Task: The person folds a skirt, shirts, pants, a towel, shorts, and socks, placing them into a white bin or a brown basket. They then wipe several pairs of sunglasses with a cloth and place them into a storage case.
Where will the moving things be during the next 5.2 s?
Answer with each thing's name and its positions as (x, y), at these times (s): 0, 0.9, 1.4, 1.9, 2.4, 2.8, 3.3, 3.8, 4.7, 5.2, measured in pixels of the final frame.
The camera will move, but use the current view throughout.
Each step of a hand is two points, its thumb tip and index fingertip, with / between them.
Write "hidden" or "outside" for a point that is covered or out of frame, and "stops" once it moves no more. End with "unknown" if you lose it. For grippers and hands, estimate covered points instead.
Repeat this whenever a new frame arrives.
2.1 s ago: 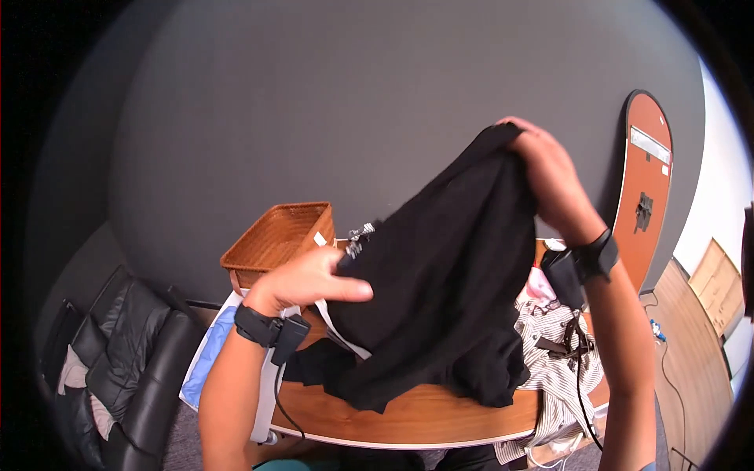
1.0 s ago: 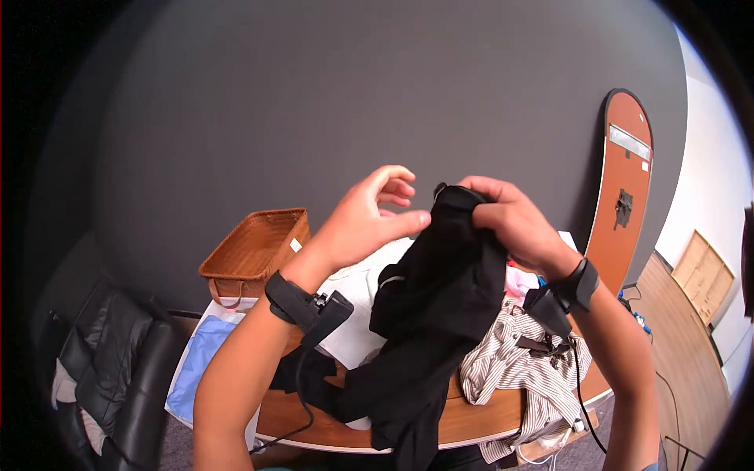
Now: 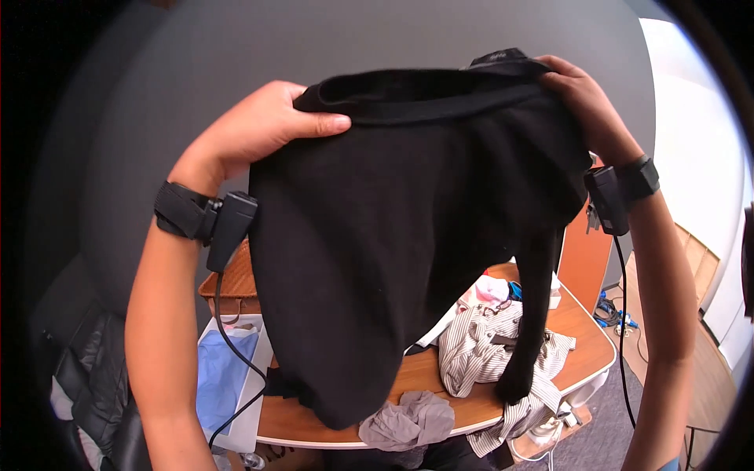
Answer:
black long-sleeved shirt: (401, 224) (388, 328) (378, 319) (386, 332) (383, 324) (385, 257) (401, 279) (391, 268) (405, 329) (416, 321)
left hand: (355, 119)/(340, 128) (318, 272)/(339, 244) (295, 256)/(309, 212) (308, 261)/(305, 244) (290, 250)/(266, 236) (239, 117)/(232, 122) (281, 182)/(260, 177) (273, 135)/(284, 114) (331, 371)/(312, 375) (293, 345)/(294, 350)
right hand: (537, 72)/(522, 70) (474, 192)/(457, 191) (482, 233)/(428, 205) (483, 263)/(447, 254) (455, 215)/(453, 208) (505, 83)/(484, 78) (532, 81)/(535, 88) (533, 132)/(522, 119) (498, 350)/(507, 324) (559, 301)/(560, 301)

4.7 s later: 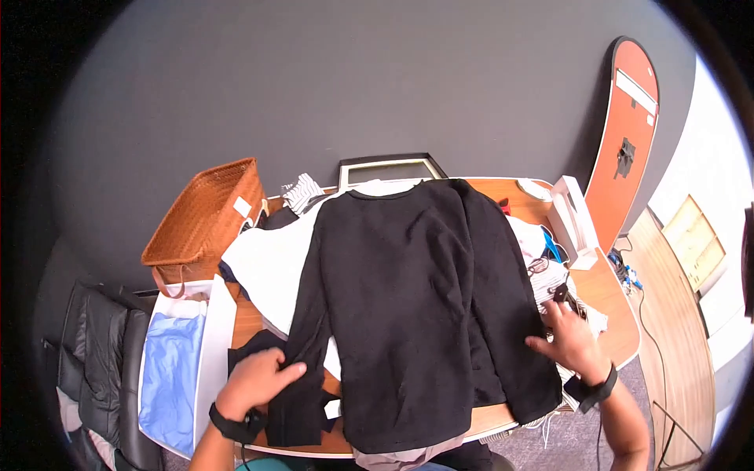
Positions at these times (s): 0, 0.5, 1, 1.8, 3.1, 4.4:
black long-sleeved shirt: (406, 306) (426, 306) (426, 307) (420, 320) (423, 320) (429, 312)
thin gray garment: (406, 457) (406, 457) (406, 457) (406, 457) (398, 442) hidden
left hand: (301, 368)/(279, 370) (247, 336)/(249, 341) (233, 324)/(229, 319) (357, 424)/(358, 408) (333, 371)/(348, 369) (268, 344)/(258, 332)
right hand: (533, 341)/(548, 304) (617, 286)/(618, 286) (632, 240)/(641, 226) (538, 361)/(532, 351) outside/(441, 458) (546, 255)/(546, 237)

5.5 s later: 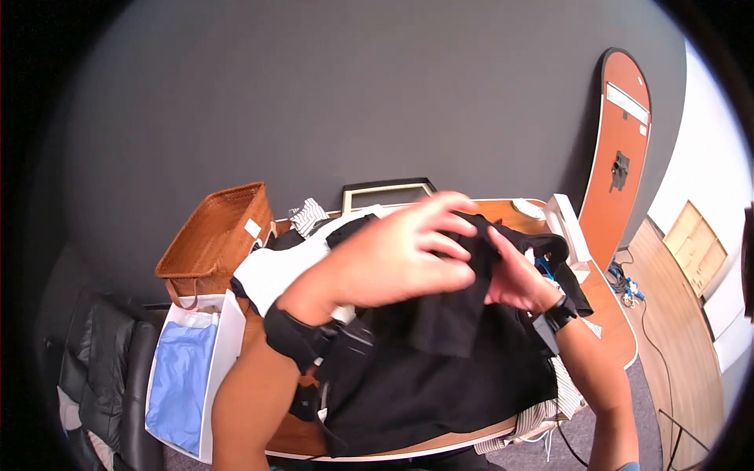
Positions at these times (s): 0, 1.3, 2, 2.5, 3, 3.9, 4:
black long-sleeved shirt: (436, 353) (481, 318) (499, 317) (496, 305) (496, 295) (378, 340) (382, 343)
left hand: (461, 269)/(468, 211) (423, 298)/(412, 286) (449, 325)/(450, 321) (464, 241)/(463, 230) (459, 221)/(450, 219) (294, 291)/(285, 286) (299, 296)/(288, 286)
right hand: (489, 230)/(457, 245) (544, 260)/(542, 242) (549, 369)/(559, 358) (533, 386)/(546, 379) (539, 390)/(541, 376) (490, 411)/(487, 393) (496, 411)/(499, 393)

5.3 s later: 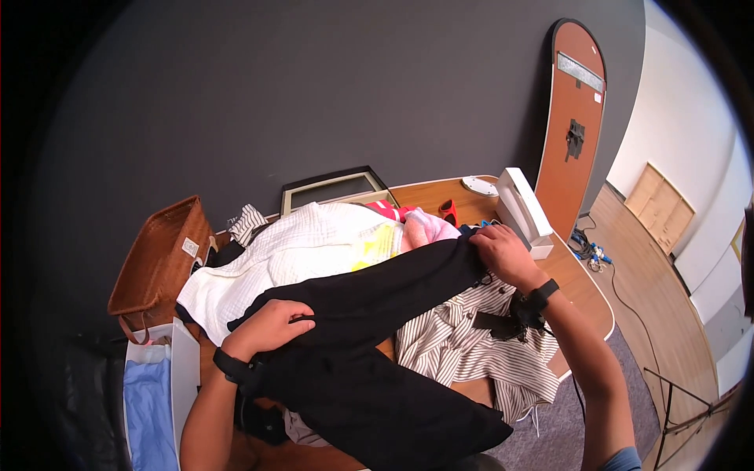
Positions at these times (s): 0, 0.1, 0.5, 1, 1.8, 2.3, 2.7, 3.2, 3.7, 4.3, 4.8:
black long-sleeved shirt: (348, 359) (348, 358) (345, 347) (340, 343) (349, 344) (337, 341) (340, 402) (328, 409) (278, 383) (354, 413) (340, 413)
left hand: (313, 328)/(310, 317) (309, 323)/(308, 312) (285, 304)/(285, 298) (309, 283)/(305, 270) (305, 304)/(303, 292) (293, 301)/(291, 291) (236, 332)/(242, 331) (252, 338)/(245, 317) (222, 286)/(214, 269) (399, 462)/(394, 436) (327, 376)/(308, 353)
right hand: (484, 252)/(473, 240) (489, 243)/(481, 233) (520, 209)/(519, 204) (491, 236)/(488, 230) (492, 255)/(483, 239) (516, 245)/(509, 231) outside/(469, 463) outside/(435, 470) (313, 388)/(300, 360) (395, 347)/(386, 353) (379, 449)/(364, 426)

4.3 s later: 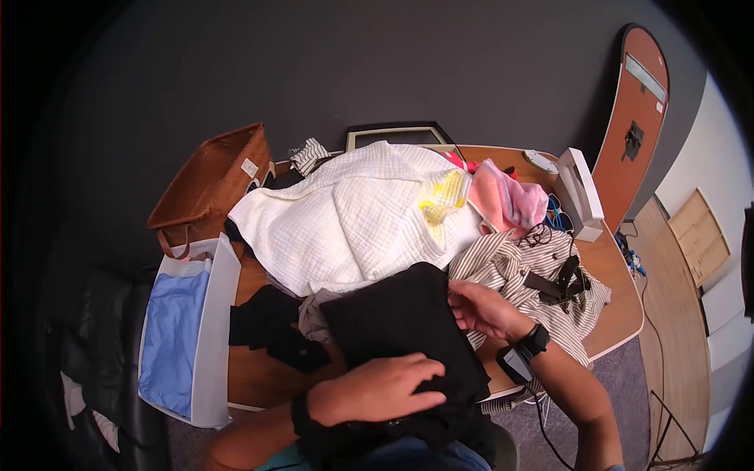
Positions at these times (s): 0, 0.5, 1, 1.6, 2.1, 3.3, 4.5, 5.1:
black long-sleeved shirt: (406, 341) (397, 339) (406, 349) (406, 368) (304, 328) (182, 324) (172, 316) (172, 316)
thin gray garment: (313, 316) (313, 316) (313, 316) (313, 316) hidden hidden (373, 327) (378, 303)
left hand: (441, 400)/(439, 374) (380, 303)/(363, 280) (399, 311)/(380, 291) (396, 334)/(400, 305) (267, 387)/(264, 319) (162, 316)/(159, 293) (363, 332)/(359, 306) (340, 297)/(337, 299)
right hand: (451, 286)/(439, 292) (419, 387)/(409, 360) (425, 422)/(413, 398) (440, 330)/(445, 267) (321, 314)/(317, 263) (178, 305)/(180, 286) (396, 323)/(405, 278) (419, 287)/(426, 284)

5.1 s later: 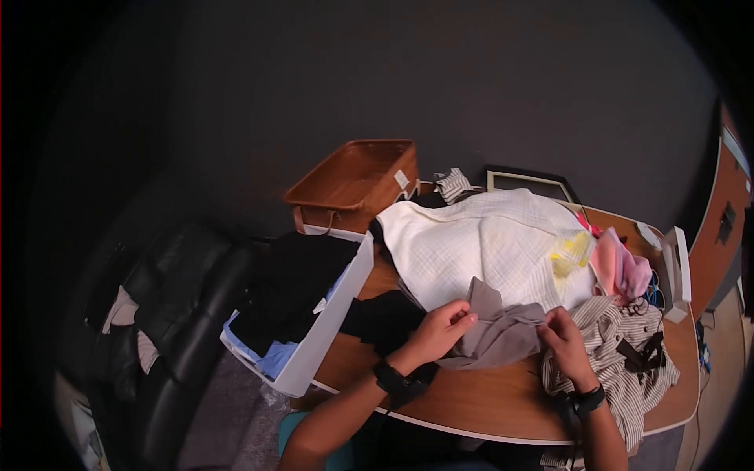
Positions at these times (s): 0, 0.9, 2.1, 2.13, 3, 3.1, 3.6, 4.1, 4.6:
thin gray garment: (501, 332) (498, 354) (486, 366) (485, 366) (497, 367) (509, 375) (517, 381) (520, 366) (524, 365)
left hand: (474, 318)/(468, 320) (492, 384)/(495, 375) (476, 401)/(477, 398) (474, 402)/(476, 398) (497, 406)/(500, 396) (491, 392)/(494, 385) (525, 390)/(540, 349) (526, 351)/(529, 334) (515, 323)/(515, 312)
right hand: (539, 327)/(545, 326) (559, 386)/(560, 376) (523, 407)/(529, 390) (522, 407)/(528, 391) (521, 405)/(518, 372) (545, 388)/(545, 357) (532, 409)/(528, 369) (535, 386)/(530, 371) (556, 374)/(551, 347)

